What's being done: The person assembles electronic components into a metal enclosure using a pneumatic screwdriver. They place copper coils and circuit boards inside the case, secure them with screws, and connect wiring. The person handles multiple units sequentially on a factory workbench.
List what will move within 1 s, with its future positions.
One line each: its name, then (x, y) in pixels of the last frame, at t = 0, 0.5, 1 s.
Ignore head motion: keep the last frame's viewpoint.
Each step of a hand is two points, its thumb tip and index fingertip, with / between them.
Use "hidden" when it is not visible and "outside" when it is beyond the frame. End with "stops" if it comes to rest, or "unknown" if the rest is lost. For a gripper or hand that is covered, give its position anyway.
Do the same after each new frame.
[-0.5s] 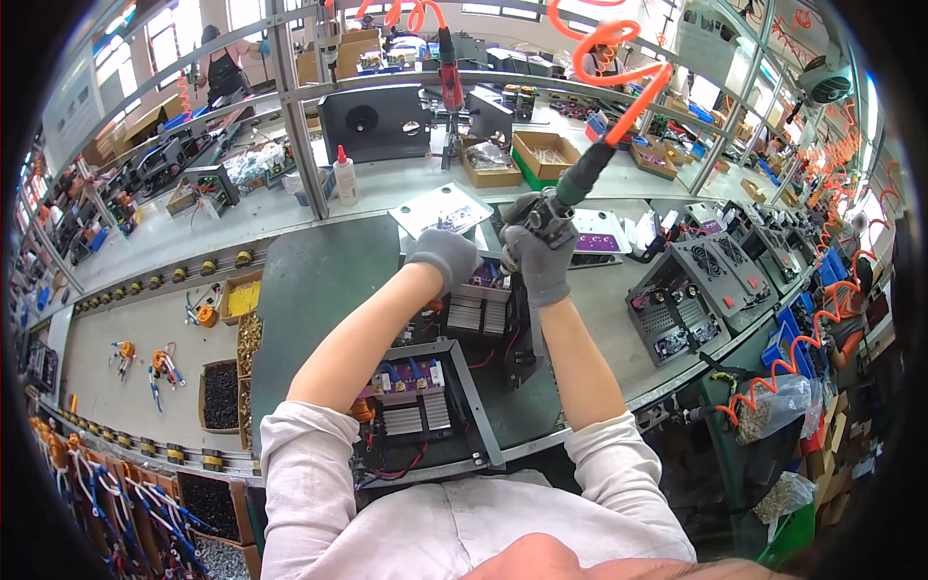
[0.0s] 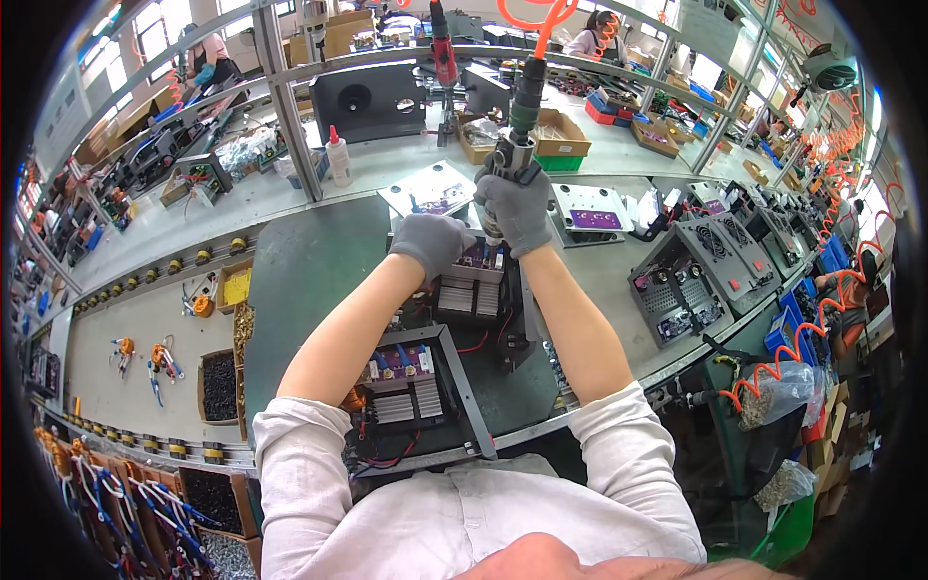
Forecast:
green and black pneumatic screwdriver: (516, 142) (507, 151) (544, 145)
left hand: (456, 244)/(449, 238) (422, 234)/(416, 227) (374, 210)/(389, 215)
right hand: (483, 183)/(486, 165) (469, 188)/(480, 175) (496, 169)/(504, 149)

